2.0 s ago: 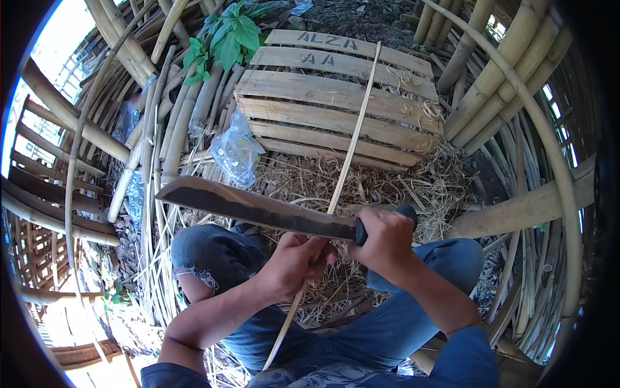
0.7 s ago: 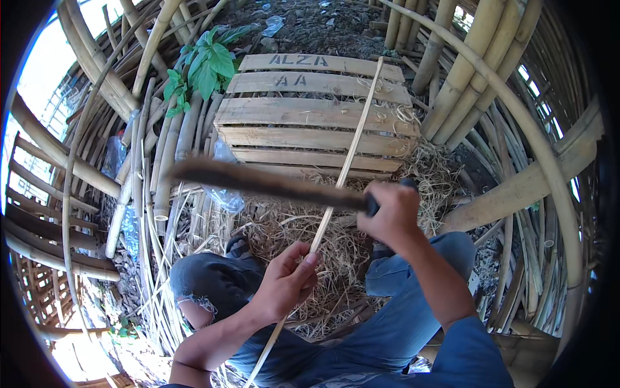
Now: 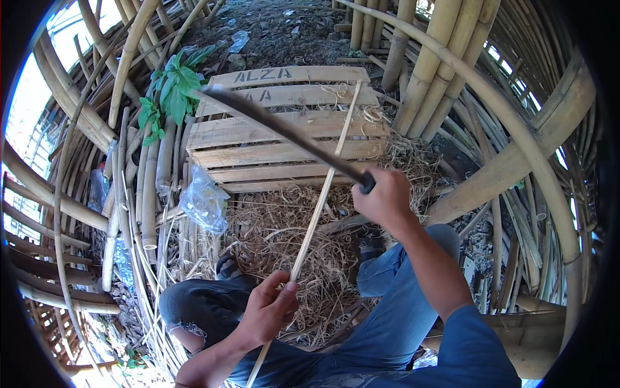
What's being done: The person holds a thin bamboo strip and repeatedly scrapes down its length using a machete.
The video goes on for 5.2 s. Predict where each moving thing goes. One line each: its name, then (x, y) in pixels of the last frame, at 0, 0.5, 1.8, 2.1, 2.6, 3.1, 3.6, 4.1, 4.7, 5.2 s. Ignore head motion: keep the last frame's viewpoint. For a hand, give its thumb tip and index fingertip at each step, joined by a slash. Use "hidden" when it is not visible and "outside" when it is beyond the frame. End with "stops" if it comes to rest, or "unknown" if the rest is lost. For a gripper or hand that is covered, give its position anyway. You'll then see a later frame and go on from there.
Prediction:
machete with black handle: (295, 137) (280, 182) (321, 129) (342, 102) (337, 116) (345, 106) (289, 181) (287, 190) (295, 165) (317, 129)
thin bamboo strip: (311, 230) (305, 229) (322, 219) (319, 219) (320, 218) (323, 213) (307, 213) (310, 216) (314, 213) (323, 218)
left hand: (295, 282)/(298, 288) (292, 279)/(295, 285) (289, 296)/(292, 301) (285, 297)/(290, 300) (285, 299)/(288, 301) (284, 301)/(286, 302) (283, 290)/(284, 292) (286, 293)/(284, 295) (287, 293)/(287, 295) (291, 300)/(290, 303)
right hand: (357, 186)/(363, 185) (352, 205)/(358, 202) (383, 176)/(388, 175) (392, 164)/(396, 162) (397, 166)/(401, 162) (406, 166)/(413, 163) (361, 198)/(368, 191) (365, 188)/(373, 185) (365, 189)/(373, 184) (386, 161)/(392, 164)

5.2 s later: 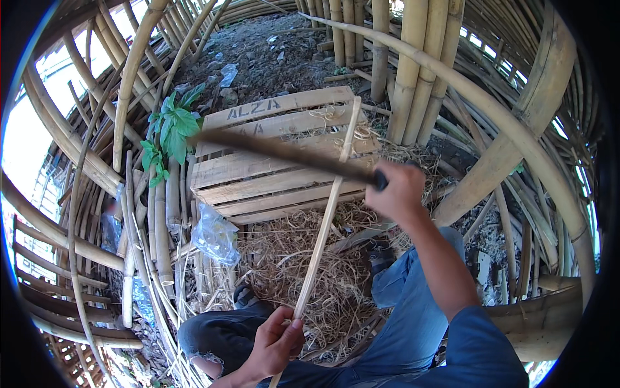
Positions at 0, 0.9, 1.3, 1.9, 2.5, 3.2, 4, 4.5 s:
machete with black handle: (303, 158) (358, 102) (322, 120) (265, 241) (313, 151) (385, 110) (259, 249) (252, 260)
thin bamboo strip: (321, 241) (337, 240) (326, 240) (297, 232) (305, 252) (338, 254) (292, 262) (286, 249)
left hand: (300, 320)/(300, 323) (303, 321)/(307, 324) (300, 320)/(301, 324) (288, 311)/(292, 315) (282, 279)/(316, 282) (315, 322)/(328, 327) (286, 292)/(298, 309) (281, 292)/(293, 309)
right hand: (374, 177)/(379, 179) (393, 172)/(395, 171) (375, 185)/(380, 185) (338, 238)/(342, 235) (301, 218)/(315, 223) (379, 132)/(373, 158) (301, 268)/(333, 253) (302, 279)/(334, 262)

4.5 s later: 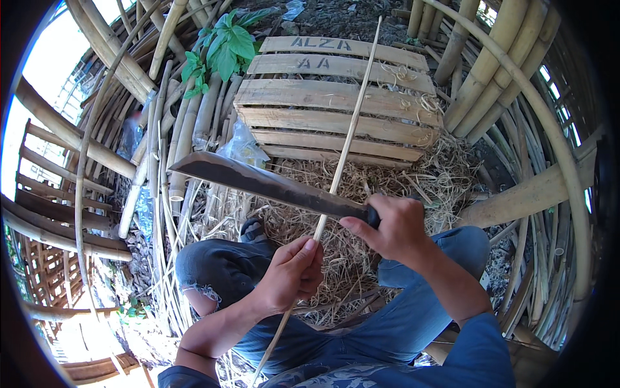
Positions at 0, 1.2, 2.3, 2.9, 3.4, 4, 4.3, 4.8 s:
machete with black handle: (291, 193) (327, 146) (334, 177) (364, 113) (360, 153) (444, 76) (423, 87) (436, 51)
thin bamboo strip: (332, 192) (346, 195) (365, 177) (382, 167) (385, 173) (405, 178) (408, 173) (376, 174)
left hand: (311, 238)/(319, 260) (315, 252)/(317, 275) (319, 264)/(317, 287) (320, 269)/(318, 291) (322, 278)/(322, 293) (324, 286)/(320, 303) (327, 290)/(323, 306) (289, 302)/(287, 317)
right hand: (341, 230)/(374, 223) (375, 199)/(401, 199) (389, 198)/(417, 192) (408, 174)/(428, 183) (421, 178)/(441, 175) (459, 137)/(467, 159) (462, 139)/(470, 155) (461, 106)/(465, 122)

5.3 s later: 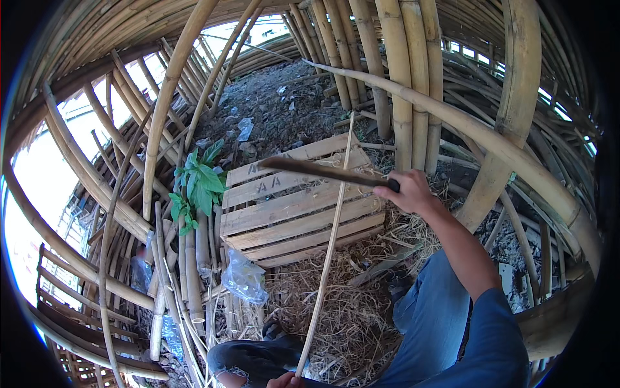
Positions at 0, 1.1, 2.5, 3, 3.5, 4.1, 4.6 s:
machete with black handle: (336, 174) (363, 134) (307, 224) (324, 175) (308, 209) (312, 203) (318, 205)
thin bamboo strip: (327, 260) (330, 269) (310, 262) (313, 269) (304, 264) (308, 272) (307, 273)
left hand: (296, 375)/(299, 383) outside (297, 360)/(294, 352) (289, 369)/(286, 359) (288, 365)/(285, 353) (289, 371)/(286, 358) (284, 375)/(281, 363)
right hand: (374, 192)/(393, 190) (391, 161)/(406, 176) (345, 233)/(368, 218) (353, 209)/(374, 206) (339, 228)/(365, 216) (343, 226)/(365, 215) (347, 223)/(368, 216)

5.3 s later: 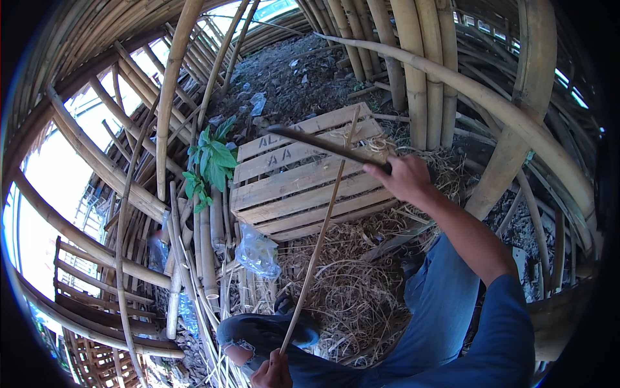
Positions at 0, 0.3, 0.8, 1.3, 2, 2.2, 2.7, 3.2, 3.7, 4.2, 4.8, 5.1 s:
machete with black handle: (339, 151) (330, 163) (332, 166) (330, 173) (357, 147) (337, 182) (359, 144) (355, 163) (334, 196) (318, 177) (337, 186) (334, 191)
thin bamboo strip: (316, 256) (312, 255) (315, 255) (315, 256) (314, 250) (306, 252) (308, 255) (300, 259) (262, 280) (186, 163) (225, 93) (225, 93)
left hand: (278, 362)/(275, 349) (275, 362)/(273, 349) (273, 370)/(272, 358) (268, 375)/(270, 368) (259, 378)/(260, 368) (260, 378)/(260, 369) (258, 385)/(260, 373) (257, 385)/(259, 377) (211, 376)/(210, 373) (101, 155)/(96, 159) (145, 26)/(142, 30) (141, 30)/(131, 35)
right hand: (365, 175)/(388, 179) (358, 189)/(381, 185) (362, 184)/(386, 182) (362, 181)/(387, 181) (373, 168)/(396, 170) (364, 193)/(389, 184) (372, 163)/(399, 168) (373, 173)/(399, 171) (348, 206)/(382, 207) (336, 207)/(353, 200) (345, 205)/(360, 209) (341, 211)/(354, 215)

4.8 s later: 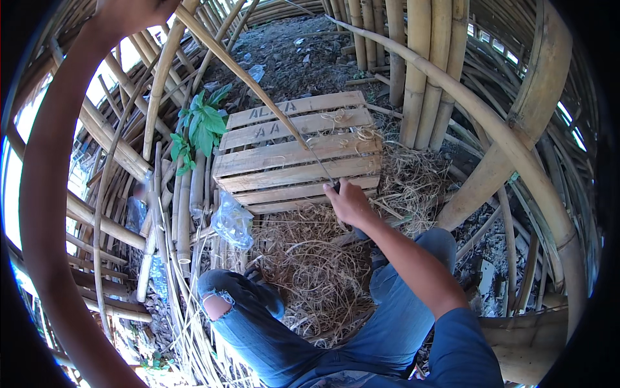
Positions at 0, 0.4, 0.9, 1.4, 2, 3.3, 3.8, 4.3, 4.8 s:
machete with black handle: (322, 167) (318, 171) (321, 174) (322, 173) (323, 175) (326, 160) (335, 163) (331, 173) (330, 174)
thin bamboo strip: (228, 60) (228, 60) (217, 69) (216, 74) (212, 80) (231, 60) (237, 57) (243, 54) (241, 59)
left hand: outside outside outside (141, 2)/(136, 5) (131, 3)/(128, 7) outside unknown
right hand: (326, 186)/(340, 193) (321, 192)/(334, 198) (326, 193)/(339, 196) (326, 195)/(339, 200) (328, 198)/(336, 204) (329, 181)/(338, 192) (338, 189)/(347, 199) (332, 191)/(337, 205) (333, 191)/(345, 199)

